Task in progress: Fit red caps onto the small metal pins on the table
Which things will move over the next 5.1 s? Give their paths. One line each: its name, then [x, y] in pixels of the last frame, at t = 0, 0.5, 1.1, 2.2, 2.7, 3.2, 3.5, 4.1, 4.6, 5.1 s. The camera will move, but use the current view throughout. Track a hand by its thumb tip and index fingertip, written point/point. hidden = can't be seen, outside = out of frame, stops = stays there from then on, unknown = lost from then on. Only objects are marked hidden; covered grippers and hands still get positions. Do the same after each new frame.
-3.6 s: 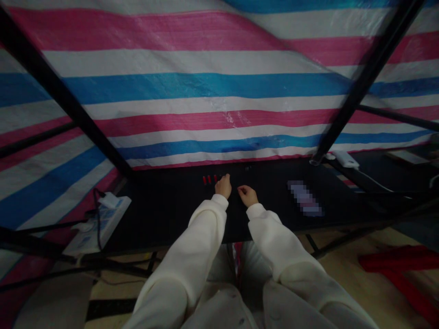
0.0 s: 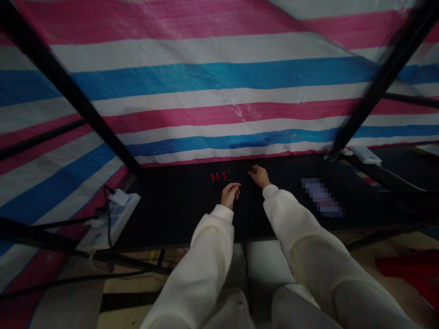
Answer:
black cap with metal tip: [229, 175] [229, 175] [229, 175] [239, 181] [241, 187] [239, 187] [237, 186] [235, 184] [235, 184] [236, 187]
left hand: [239, 185]/[240, 184] [240, 185]/[242, 185] [240, 185]/[242, 186] [238, 179]/[238, 177] [238, 186]/[238, 186] [235, 183]/[236, 190] [233, 182]/[235, 190] [229, 181]/[231, 188] [228, 181]/[229, 186] [234, 186]/[234, 187]
right hand: [249, 172]/[250, 172] [247, 170]/[248, 169] [249, 172]/[249, 169] [246, 182]/[245, 182] [246, 182]/[246, 189] [244, 184]/[244, 191] [243, 185]/[243, 191] [244, 185]/[241, 183] [245, 185]/[242, 181] [239, 190]/[237, 187]

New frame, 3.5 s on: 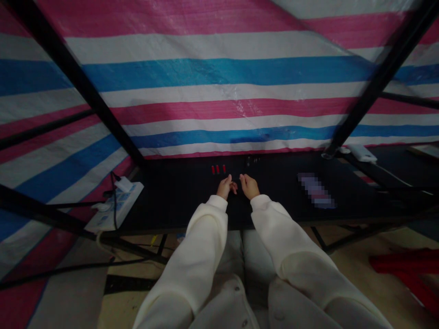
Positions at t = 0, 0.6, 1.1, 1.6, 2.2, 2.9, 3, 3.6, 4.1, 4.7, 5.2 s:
red cap: [224, 169] [224, 169] [224, 169] [224, 169] [224, 169] [224, 169] [224, 169] [224, 169] [224, 169] [223, 168] [235, 173]
black cap with metal tip: [235, 177] [234, 176] [233, 176] [234, 179] [245, 170] [247, 165] stops
left hand: [232, 174]/[234, 182] [228, 173]/[230, 180] [227, 173]/[228, 178] [233, 177]/[233, 179] [234, 178]/[234, 180] [235, 178]/[235, 180] [235, 178]/[235, 180] [235, 178]/[235, 181] [235, 178]/[235, 180] [231, 173]/[224, 164] [232, 173]/[232, 172]
right hand: [241, 177]/[241, 183] [242, 177]/[239, 175] [243, 177]/[241, 174] [237, 181]/[236, 179] [243, 174]/[245, 174] [245, 167]/[246, 167] [246, 168]/[247, 167] [249, 169]/[249, 167] [248, 172]/[251, 168] [244, 175]/[243, 172] [243, 174]/[244, 175]

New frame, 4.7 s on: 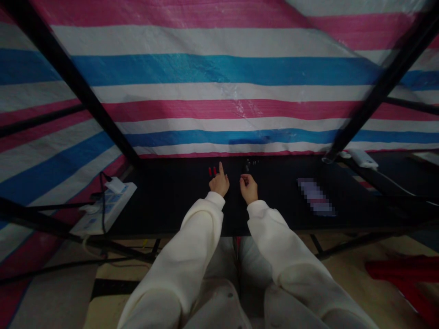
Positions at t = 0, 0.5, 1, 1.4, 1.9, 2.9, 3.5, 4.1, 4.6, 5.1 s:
red cap: [221, 170] [232, 176] [233, 180] [232, 179] [233, 181] [232, 182] [246, 171] stops
left hand: [229, 175]/[222, 166] [229, 176]/[230, 175] [230, 180]/[230, 179] [229, 179]/[229, 178] [230, 180]/[230, 179] [229, 180]/[230, 180] [228, 179]/[230, 180] stops
right hand: [242, 178]/[241, 175] [242, 177]/[242, 179] [240, 178]/[240, 183] [238, 180]/[240, 174] [240, 178]/[239, 186] [231, 186]/[231, 186] [245, 174]/[247, 174] [245, 175]/[247, 173] [248, 174]/[249, 174] [244, 176]/[244, 174]

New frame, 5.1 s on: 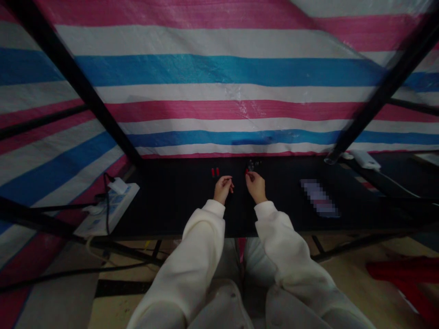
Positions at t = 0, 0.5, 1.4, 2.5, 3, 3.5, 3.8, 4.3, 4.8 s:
red cap: [217, 172] [216, 171] [236, 184] [235, 185] [240, 183] [249, 176] [250, 178] [251, 180] [248, 176]
left hand: [232, 180]/[232, 178] [224, 176]/[219, 168] [233, 183]/[232, 183] [233, 183]/[232, 182] [230, 181]/[231, 182] [232, 182]/[233, 183] [232, 182]/[232, 182] [231, 182]/[232, 182] [210, 176]/[208, 174]
right hand: [248, 177]/[248, 175] [243, 181]/[241, 181] [242, 182]/[242, 187] [239, 186]/[238, 183] [239, 185]/[241, 184] [248, 179]/[248, 178] [250, 180]/[250, 178] [253, 178]/[253, 178] [252, 183]/[254, 184]

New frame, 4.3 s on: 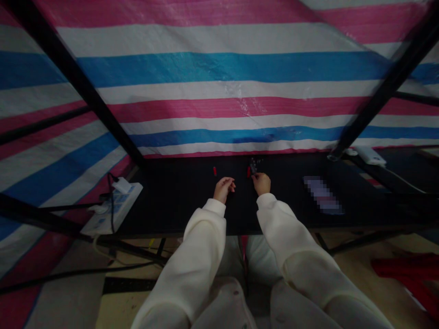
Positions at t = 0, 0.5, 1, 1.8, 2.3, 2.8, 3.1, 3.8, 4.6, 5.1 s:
red cap: [215, 171] [215, 171] [216, 172] [236, 178] [234, 179] [233, 178] [225, 175] [247, 180] stops
small metal pin: hidden hidden hidden hidden hidden [238, 181] [239, 180] [256, 179] [253, 180] [250, 180]
left hand: [233, 180]/[233, 180] [211, 174]/[209, 172] [219, 172]/[215, 170] [234, 179]/[234, 177] [232, 178]/[232, 178] [235, 180]/[234, 179] [228, 175]/[226, 177] [251, 183]/[249, 182] [244, 178]/[244, 175] [243, 178]/[243, 177]
right hand: [254, 176]/[255, 175] [254, 181]/[255, 182] [244, 182]/[245, 187] [242, 178]/[242, 180] [242, 181]/[239, 182] [240, 184]/[238, 182] [245, 185]/[245, 184] [257, 181]/[257, 181] [254, 182]/[254, 182] [250, 183]/[250, 183]

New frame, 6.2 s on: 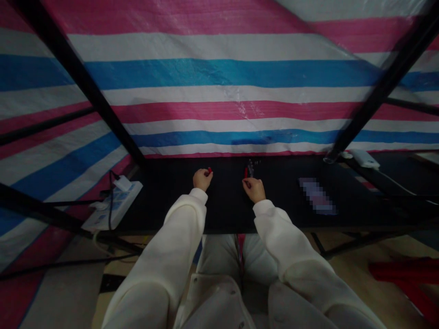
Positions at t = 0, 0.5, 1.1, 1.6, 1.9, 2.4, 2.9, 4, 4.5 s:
red cap: [246, 175] [246, 175] [246, 175] [246, 175] [245, 175] [235, 178] [232, 178] [230, 177] [239, 177]
left hand: [212, 173]/[211, 175] [209, 179]/[206, 179] [211, 178]/[206, 176] [244, 181]/[247, 170] [243, 179]/[245, 174] [234, 180]/[232, 178] [230, 180]/[227, 179] [227, 179]/[225, 178] [237, 186]/[237, 173]

